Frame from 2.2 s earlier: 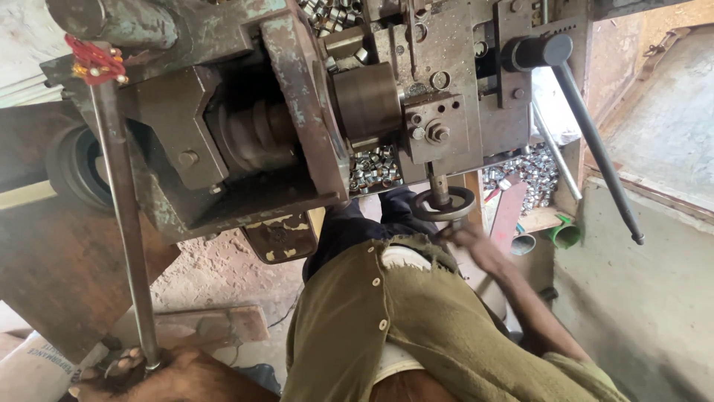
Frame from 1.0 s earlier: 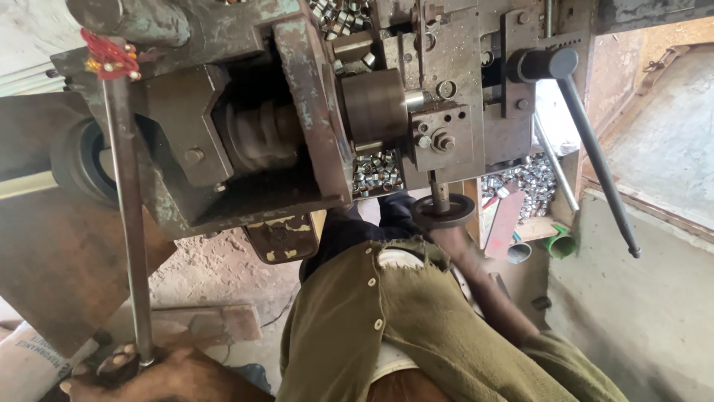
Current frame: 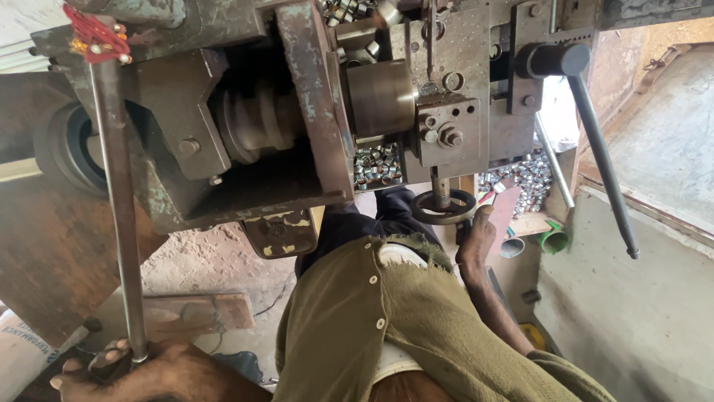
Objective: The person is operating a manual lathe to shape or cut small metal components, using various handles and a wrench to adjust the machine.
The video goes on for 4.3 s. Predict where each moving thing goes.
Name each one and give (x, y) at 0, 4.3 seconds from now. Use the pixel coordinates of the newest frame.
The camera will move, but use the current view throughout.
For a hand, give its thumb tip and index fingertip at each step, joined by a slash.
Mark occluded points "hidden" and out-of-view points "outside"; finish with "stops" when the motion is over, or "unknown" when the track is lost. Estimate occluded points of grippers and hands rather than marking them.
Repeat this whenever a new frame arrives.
long steel lever with red thread: (123, 210) (109, 202)
left hand: (62, 384)/(80, 358) (46, 391)/(65, 360)
right hand: (493, 208)/(466, 228) (442, 212)/(439, 202)

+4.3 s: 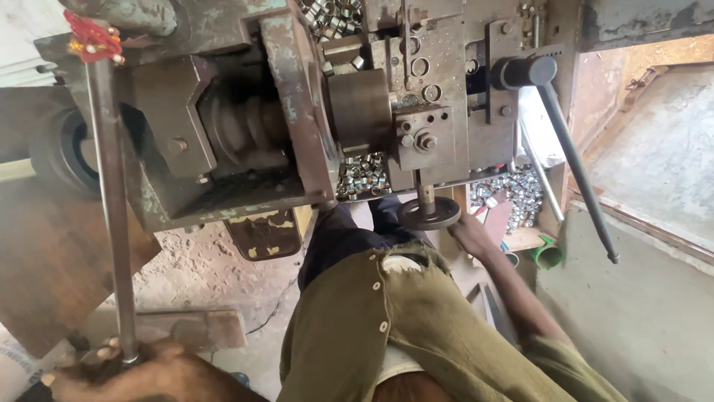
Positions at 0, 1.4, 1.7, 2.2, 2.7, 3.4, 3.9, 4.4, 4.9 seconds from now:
long steel lever with red thread: (115, 210) (122, 194) (131, 187) (133, 187) (133, 190) (129, 189) (133, 187) (140, 196) (139, 185)
small shiny metal ring: (431, 94) (431, 94) (427, 75) (408, 63) (473, 125) (468, 131) (437, 84) hidden hidden
left hand: (41, 390)/(62, 363) (128, 323)/(139, 308) (132, 315)/(141, 302) (130, 315)/(146, 302) (132, 315)/(146, 300) (131, 317)/(142, 303) (132, 319)/(146, 304) (133, 322)/(146, 307) (134, 322)/(148, 312)
right hand: (436, 226)/(433, 216) (494, 160)/(502, 167) (440, 68)/(447, 61) (413, 62)/(423, 50) (484, 136)/(532, 109) (485, 141)/(531, 104) (439, 92)/(445, 69) (435, 52)/(431, 33) (493, 125)/(495, 112)

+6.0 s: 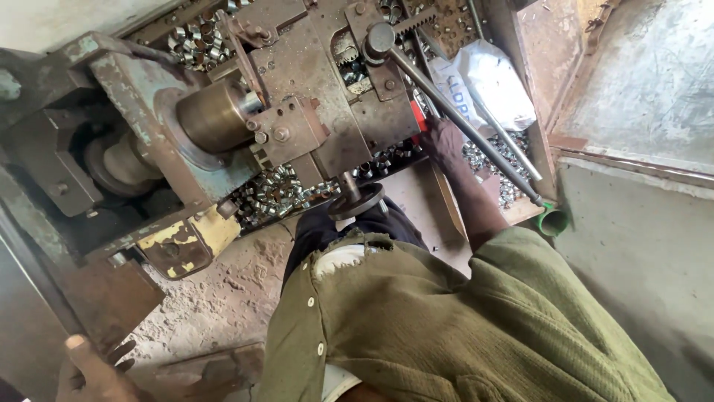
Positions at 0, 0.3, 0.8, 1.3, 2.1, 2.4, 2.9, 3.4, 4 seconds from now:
long steel lever with red thread: (28, 262) (25, 252) (42, 231) (40, 246) (58, 238) (61, 234) (59, 233) (54, 236) (61, 258)
short steel rod wrench: (430, 106) (429, 105) (442, 106) (432, 162) (289, 75) (288, 74) (293, 69) (299, 77) (452, 170)
left hand: (73, 344)/(103, 333) (79, 343)/(111, 333) (91, 340)/(105, 341) (83, 341)/(92, 340) (102, 332)/(101, 337) (105, 332)/(105, 335) (102, 331)/(98, 334) (99, 331)/(95, 335) (71, 386)/(99, 369)
right hand: (422, 131)/(426, 122) (426, 130)/(428, 123) (445, 130)/(457, 122) (445, 190)/(445, 195) (312, 73)/(306, 76) (309, 70)/(304, 76) (309, 65)/(311, 73) (322, 74)/(325, 89) (447, 192)/(450, 202)

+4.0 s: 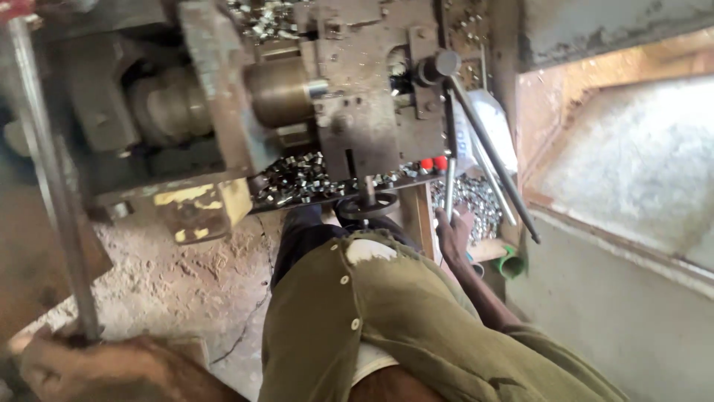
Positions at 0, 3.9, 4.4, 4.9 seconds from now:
long steel lever with red thread: (56, 184) hidden hidden outside
round metal handwheel: (368, 204) (352, 202) stops
right hand: (442, 207)/(441, 217) (373, 212)/(359, 226) (383, 203)/(363, 224) (395, 199)/(372, 224)

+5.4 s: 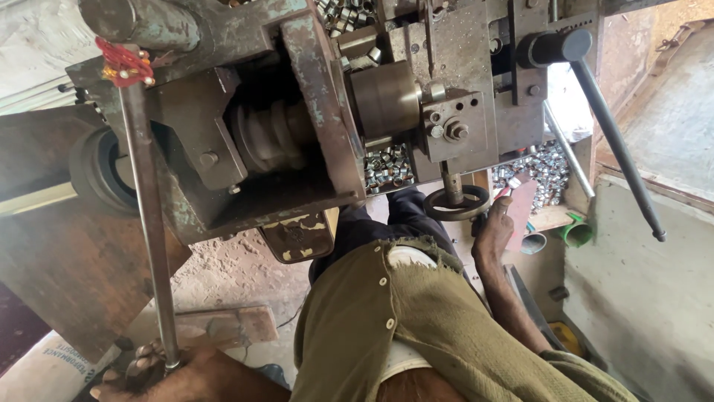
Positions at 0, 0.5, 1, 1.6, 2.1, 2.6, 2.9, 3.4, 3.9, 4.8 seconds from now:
long steel lever with red thread: (153, 223) (154, 221) (155, 219) (168, 216) (165, 223) (162, 231) (164, 231) (167, 229) (179, 224) (165, 223)
right hand: (511, 198)/(477, 222) (427, 209)/(430, 212) (437, 208)/(436, 201) (442, 219)/(442, 205) (446, 220)/(447, 225) (508, 202)/(479, 222) (513, 200)/(485, 223) (461, 204)/(456, 200) (462, 203)/(452, 199) (468, 212)/(463, 219)

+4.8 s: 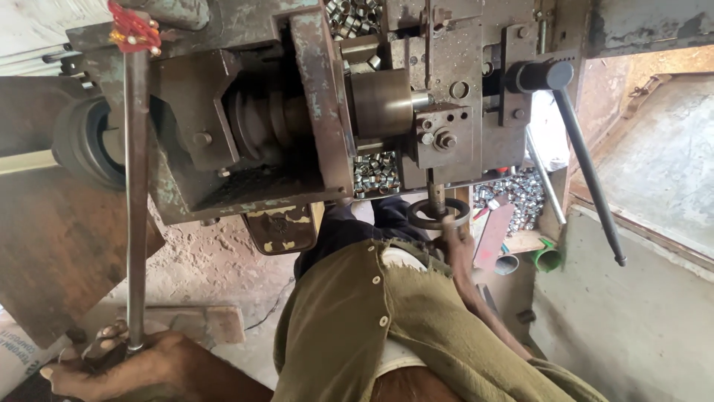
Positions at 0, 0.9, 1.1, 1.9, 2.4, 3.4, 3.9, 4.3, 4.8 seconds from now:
long steel lever with red thread: (136, 201) (137, 198) (138, 198) (143, 197) (127, 197) (122, 199) stops
left hand: (84, 361)/(51, 350) (102, 341)/(53, 366) (119, 352)/(52, 368) (118, 339)/(74, 362) (36, 374)/(66, 336) (41, 371)/(69, 345) (42, 374)/(70, 348) (44, 376)/(68, 349) (40, 377)/(61, 347)
right hand: (443, 223)/(438, 230) (488, 212)/(457, 231) (487, 211)/(457, 232) (425, 215)/(421, 211) (441, 225)/(437, 216) (481, 211)/(452, 232) (415, 220)/(417, 221) (433, 231)/(424, 227) (417, 218)/(412, 217)

